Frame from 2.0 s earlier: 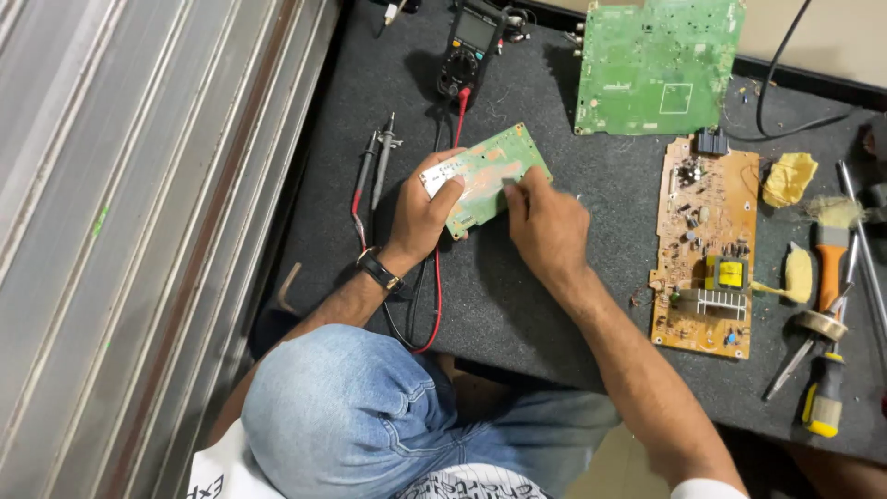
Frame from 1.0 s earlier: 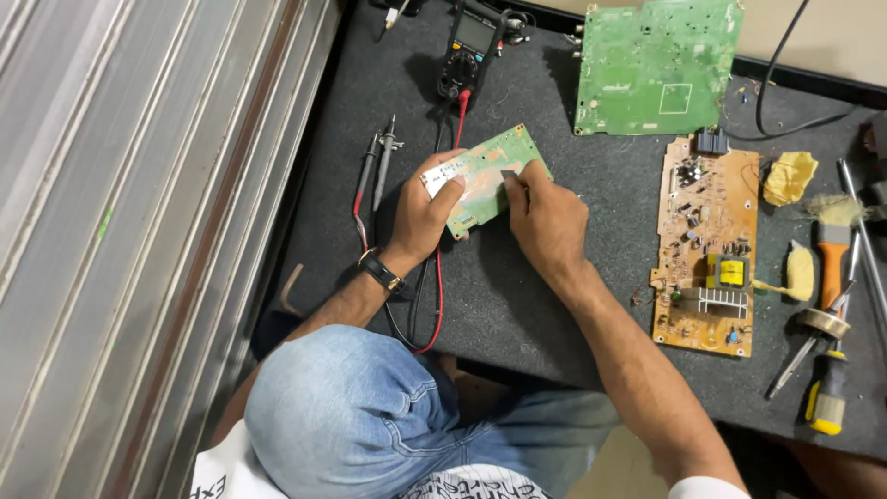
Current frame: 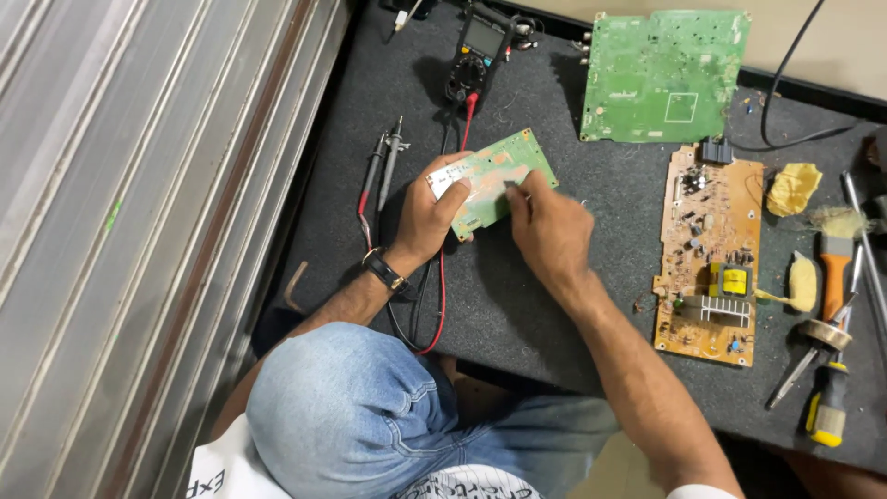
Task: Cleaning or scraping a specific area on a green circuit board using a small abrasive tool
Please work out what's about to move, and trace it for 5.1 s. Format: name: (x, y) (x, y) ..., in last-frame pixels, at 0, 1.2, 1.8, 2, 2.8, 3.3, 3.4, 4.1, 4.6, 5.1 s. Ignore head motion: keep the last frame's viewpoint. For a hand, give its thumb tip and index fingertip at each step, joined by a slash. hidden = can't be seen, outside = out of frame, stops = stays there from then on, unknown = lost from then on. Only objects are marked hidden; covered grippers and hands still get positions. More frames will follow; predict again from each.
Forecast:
small green circuit board: (492, 184) (518, 192) (512, 250) (513, 250) (505, 245) (512, 228) (512, 227) (519, 268) stops
small scraper blade with yellow handle: (511, 189) (575, 203) (581, 282) (595, 285) (565, 280) (563, 305) (564, 307) (605, 348) (586, 338) (588, 361)
left hand: (469, 182)/(475, 152) (494, 226)/(513, 189) (481, 247)/(487, 213) (487, 247)/(498, 217) (484, 245)/(493, 212) (486, 242)/(492, 200) (486, 240)/(490, 197) (493, 272)/(506, 233) (492, 275)/(505, 238) (487, 277)/(500, 238)
right hand: (512, 195)/(526, 197) (578, 203)/(579, 201) (592, 261)/(594, 255) (608, 281)/(606, 281) (566, 282)/(583, 269) (570, 307)/(566, 300) (569, 305)/(578, 287) (594, 338)/(595, 318) (566, 333)/(587, 306) (588, 351)/(570, 311)

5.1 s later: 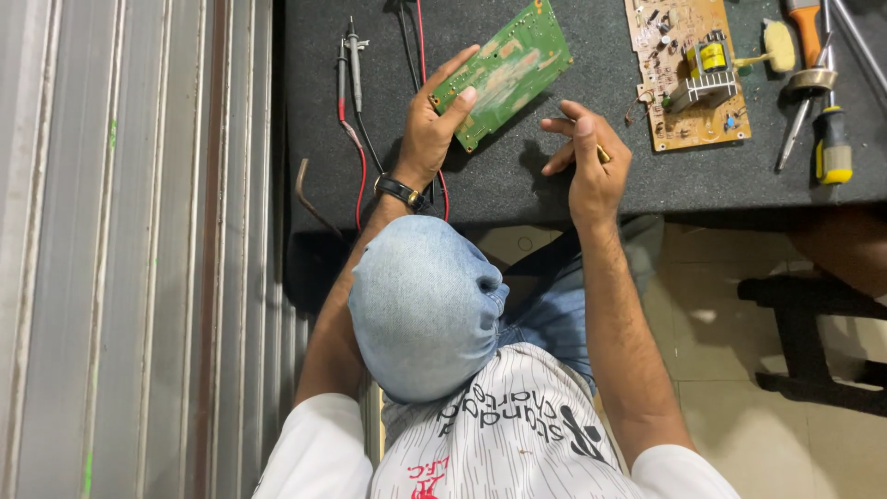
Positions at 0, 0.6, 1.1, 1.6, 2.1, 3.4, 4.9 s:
small green circuit board: (500, 75) (499, 94) (498, 100) (499, 102) (498, 95) (500, 83) (497, 81)
small scraper blade with yellow handle: (590, 140) (575, 137) (561, 137) (517, 163) (526, 136) (502, 114) (513, 103)
left hand: (474, 91)/(474, 50) (478, 96)/(485, 63) (475, 99)/(484, 69) (478, 106)/(482, 71) (475, 101)/(477, 71) (476, 101)/(476, 63) (472, 103)/(470, 65)
right hand: (586, 120)/(561, 107) (560, 126)/(553, 111) (541, 132)/(549, 103) (505, 151)/(507, 126) (518, 122)/(523, 101) (501, 120)/(508, 102) (516, 111)/(515, 93)

